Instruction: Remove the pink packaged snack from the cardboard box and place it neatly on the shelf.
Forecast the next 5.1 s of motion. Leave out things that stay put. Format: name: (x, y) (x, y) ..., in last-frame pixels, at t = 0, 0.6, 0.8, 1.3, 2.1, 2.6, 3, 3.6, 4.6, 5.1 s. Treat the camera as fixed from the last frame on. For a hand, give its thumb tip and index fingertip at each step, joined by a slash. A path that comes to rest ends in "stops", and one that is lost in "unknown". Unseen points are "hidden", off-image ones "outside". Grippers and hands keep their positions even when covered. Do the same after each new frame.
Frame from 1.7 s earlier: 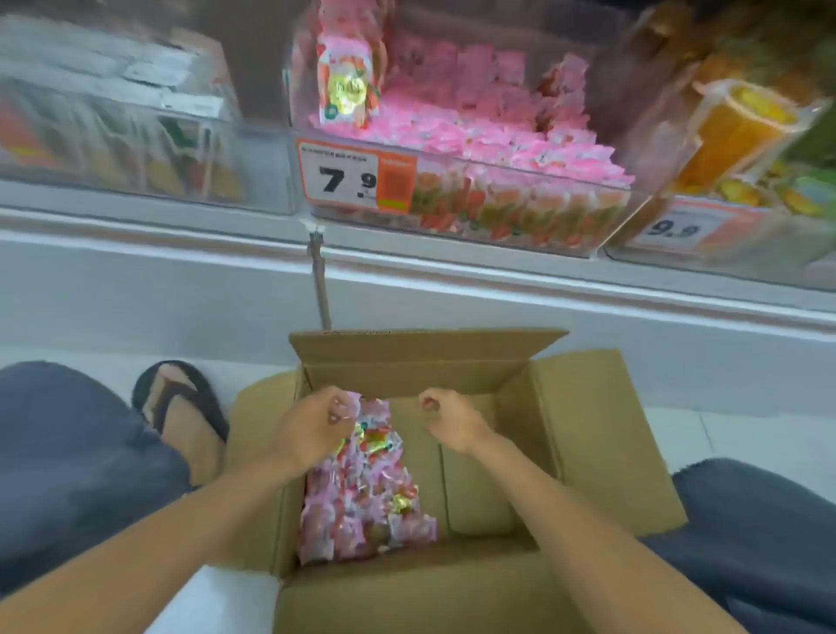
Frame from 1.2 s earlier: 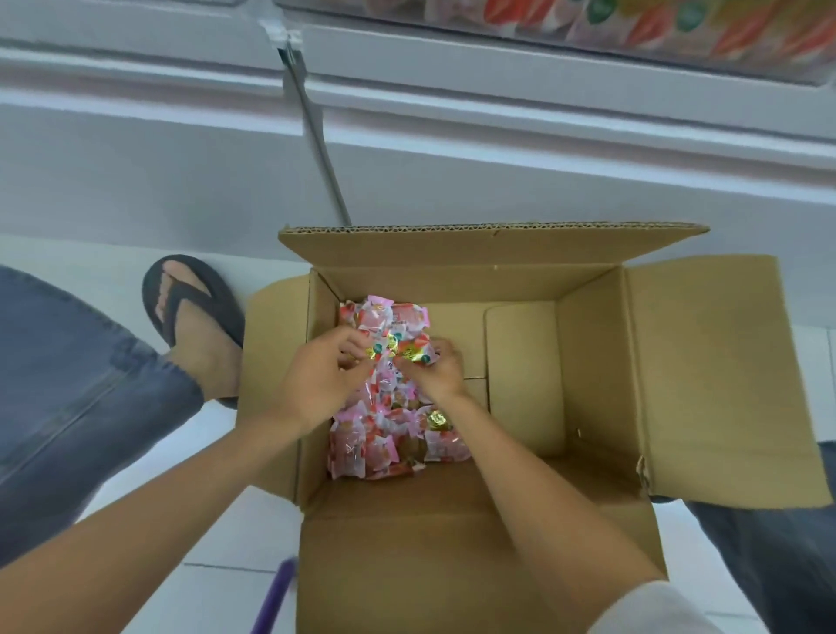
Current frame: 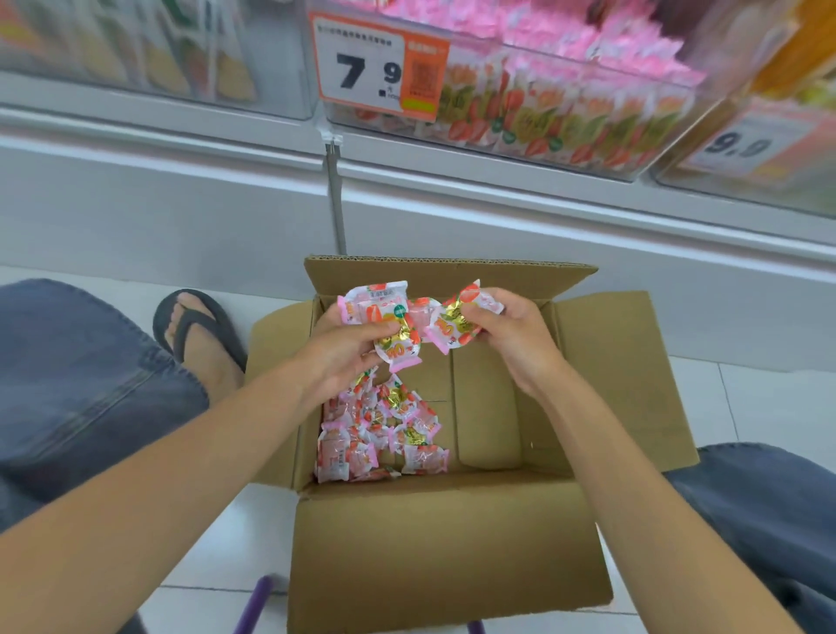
bunch of pink snack packets: (408, 323) (400, 303) (407, 299) (413, 284) (446, 279) (429, 282) (418, 280) (406, 292) (385, 322) (426, 71)
left hand: (400, 331)/(387, 305) (397, 297)/(385, 286) (398, 307)/(383, 287) (388, 285)/(382, 277) (408, 309)/(423, 277) (423, 272)/(429, 276) (369, 232)/(419, 257) (420, 288)/(432, 281) (389, 316)/(396, 321) (458, 173)/(426, 85)
right hand: (463, 311)/(456, 306) (429, 323)/(437, 307) (449, 306)/(451, 288) (452, 303)/(450, 293) (469, 289)/(478, 265) (466, 281)/(461, 270) (454, 281)/(445, 263) (431, 293)/(430, 292) (417, 321)/(417, 322) (404, 107)/(378, 89)

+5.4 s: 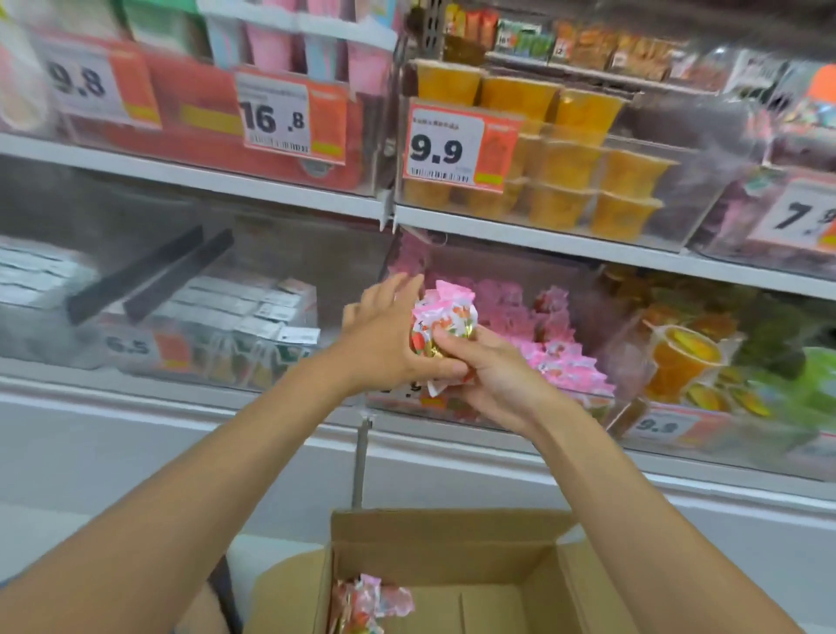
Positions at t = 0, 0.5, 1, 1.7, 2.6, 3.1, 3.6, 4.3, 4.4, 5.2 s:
bunch of pink snack packets: (443, 324) (398, 314) (399, 320) (396, 319) hidden hidden hidden hidden hidden hidden
bunch of pink snack packets: hidden hidden hidden hidden (367, 623) outside (404, 625) (415, 606) (409, 603) (429, 595)
left hand: (469, 376)/(423, 275) (405, 347)/(371, 273) (407, 334)/(383, 269) (398, 351)/(365, 291) outside (319, 625)/(322, 588) outside/(379, 604) outside/(387, 604) outside/(391, 611) (378, 587)/(384, 575)
right hand: (432, 334)/(425, 330) (377, 314)/(414, 294) (421, 271)/(424, 284) (411, 330)/(429, 299) outside outside/(351, 605) outside/(425, 608) (447, 594)/(452, 593) (453, 590)/(458, 589) (465, 583)/(463, 572)

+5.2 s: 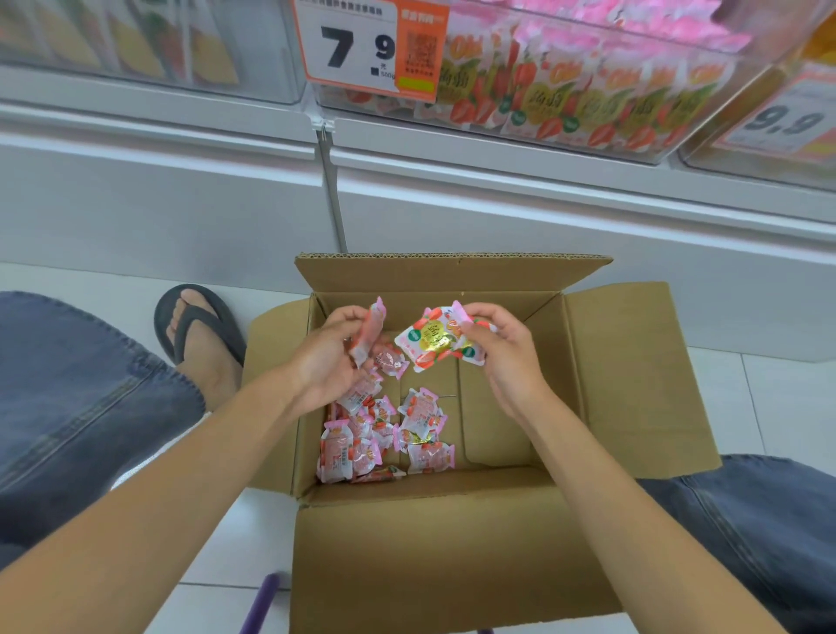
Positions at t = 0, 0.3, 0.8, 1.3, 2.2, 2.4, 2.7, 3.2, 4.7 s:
bunch of pink snack packets: (415, 336) (418, 337) (401, 358) (366, 367) (403, 351) (413, 322) (422, 277) (440, 197) outside
left hand: (365, 330)/(371, 319) (404, 332)/(414, 336) (419, 356)/(398, 349) (369, 376)/(360, 356) (413, 339)/(410, 331) (403, 317)/(404, 305) (413, 257)/(405, 240) (382, 103)/(466, 170) outside
right hand: (459, 327)/(457, 317) (440, 324)/(443, 305) (420, 355)/(421, 365) (425, 422)/(421, 386) (418, 374)/(412, 364) (442, 317)/(438, 309) (461, 275)/(438, 268) (426, 155)/(457, 145) outside

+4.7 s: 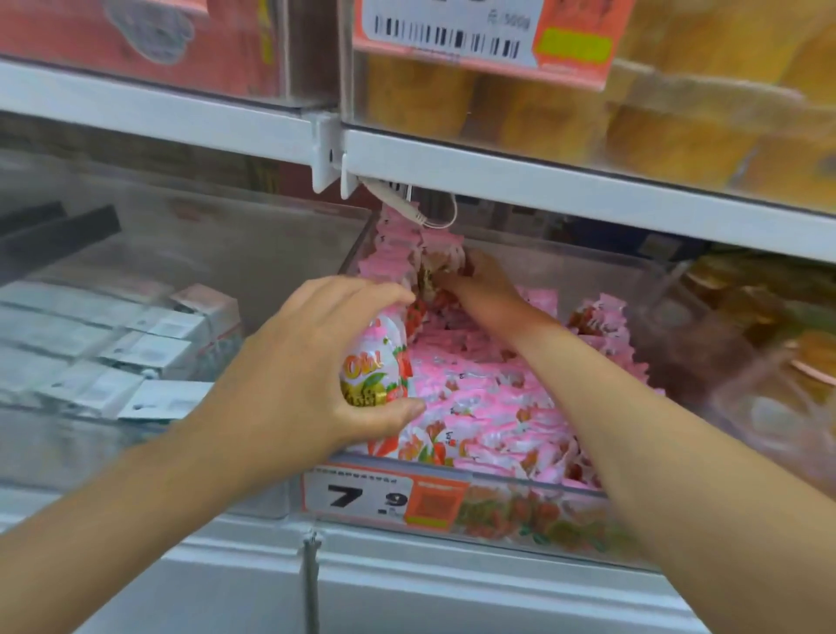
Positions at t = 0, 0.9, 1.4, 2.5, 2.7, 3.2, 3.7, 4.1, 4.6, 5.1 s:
left hand: (426, 411)/(420, 303) (424, 409)/(422, 306) (424, 408)/(423, 303) (403, 472)/(311, 298) (349, 493)/(264, 344) outside outside outside outside outside
right hand: (434, 282)/(428, 274) (444, 285)/(450, 264) (435, 284)/(444, 240) (388, 298)/(418, 310) (365, 353)/(422, 319) outside outside outside outside outside

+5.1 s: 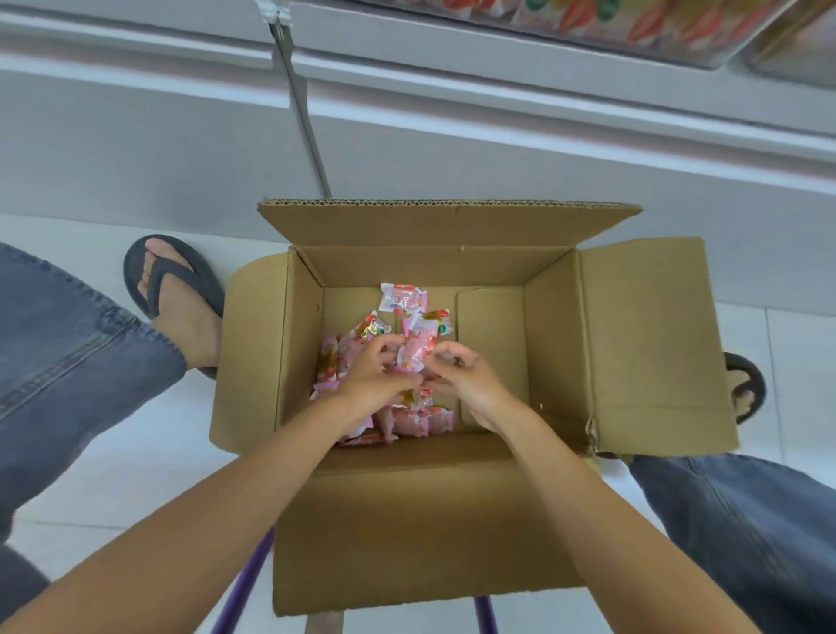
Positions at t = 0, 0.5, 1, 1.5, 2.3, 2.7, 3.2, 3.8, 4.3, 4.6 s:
bunch of pink snack packets: (417, 346) (375, 368) (370, 358) (402, 342) (379, 306) (404, 279) (458, 94) outside outside outside
left hand: (432, 386)/(412, 342) (386, 359)/(375, 344) (372, 334)/(388, 337) (414, 343)/(390, 338) (390, 305)/(406, 300) (407, 264)/(437, 271) outside/(509, 81) outside outside outside
right hand: (426, 362)/(426, 367) (441, 341)/(441, 303) (431, 339)/(433, 308) (403, 321)/(410, 330) (401, 334)/(397, 317) (424, 285)/(411, 273) (449, 92)/(430, 45) outside outside outside

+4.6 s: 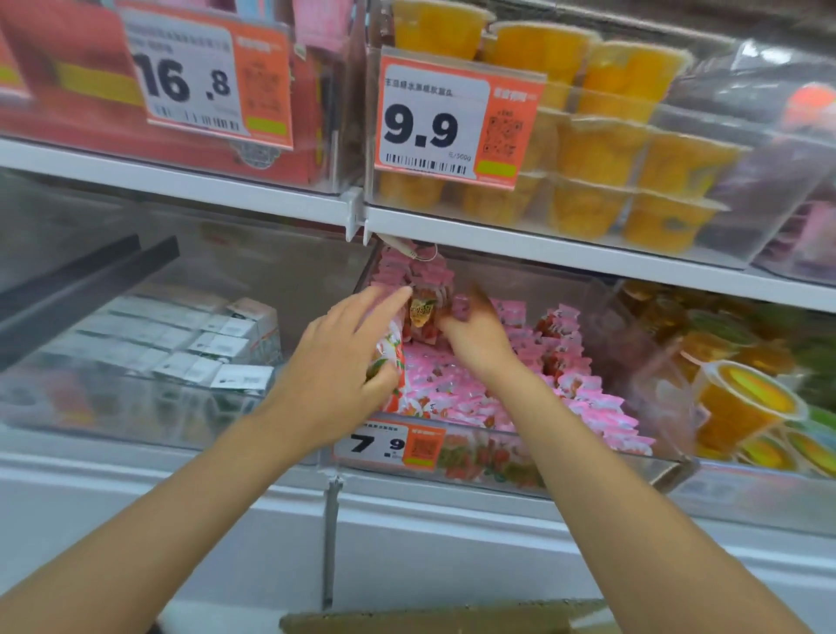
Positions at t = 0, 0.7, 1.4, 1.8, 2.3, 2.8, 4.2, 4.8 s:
bunch of pink snack packets: outside outside outside outside outside outside (423, 322) (421, 322)
left hand: (391, 359)/(405, 290) outside outside outside outside outside (394, 369)/(364, 300) (394, 369)/(367, 305)
right hand: (436, 318)/(447, 290) outside outside outside outside outside (408, 329)/(407, 340) (419, 330)/(420, 334)

